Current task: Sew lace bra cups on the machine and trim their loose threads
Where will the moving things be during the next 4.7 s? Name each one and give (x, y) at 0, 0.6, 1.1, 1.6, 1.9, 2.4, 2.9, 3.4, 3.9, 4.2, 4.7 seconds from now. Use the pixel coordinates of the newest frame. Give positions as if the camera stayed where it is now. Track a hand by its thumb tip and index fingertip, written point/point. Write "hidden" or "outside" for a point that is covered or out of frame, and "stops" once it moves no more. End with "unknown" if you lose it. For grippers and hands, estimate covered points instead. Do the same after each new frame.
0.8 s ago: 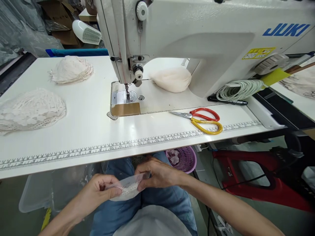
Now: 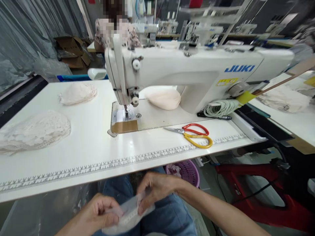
white lace bra cup: (128, 216) hidden hidden (131, 209) (132, 203) (134, 207) (135, 205) (134, 209) (133, 214) stops

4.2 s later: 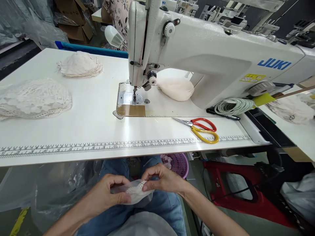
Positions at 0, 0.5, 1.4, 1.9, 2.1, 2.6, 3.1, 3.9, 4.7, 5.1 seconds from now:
white lace bra cup: (136, 193) (135, 192) (136, 192) (135, 192) (136, 192) (141, 192) (143, 193) (140, 191) stops
left hand: (134, 197)/(133, 197) (132, 192)/(129, 198) (133, 189)/(130, 198) (129, 201)/(129, 205) (127, 199)/(128, 205) (139, 192)/(135, 200) (138, 198)/(138, 198) (139, 192)/(131, 191) (137, 195)/(133, 199) (137, 194)/(137, 198)

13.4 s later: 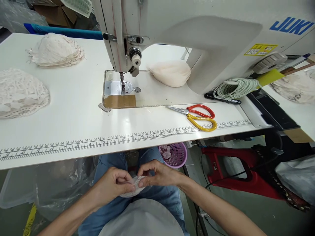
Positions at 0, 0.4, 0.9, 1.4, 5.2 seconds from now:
white lace bra cup: (135, 186) (134, 187) (131, 187) (127, 196) hidden
left hand: (136, 188)/(132, 191) (135, 190)/(131, 191) (132, 191)/(129, 194) (123, 196)/(127, 197) unknown

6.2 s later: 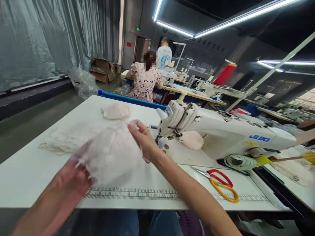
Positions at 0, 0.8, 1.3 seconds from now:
white lace bra cup: (112, 154) (114, 106) (113, 107)
right hand: (131, 123)/(131, 126) (124, 107)/(122, 106) (110, 140)/(107, 142)

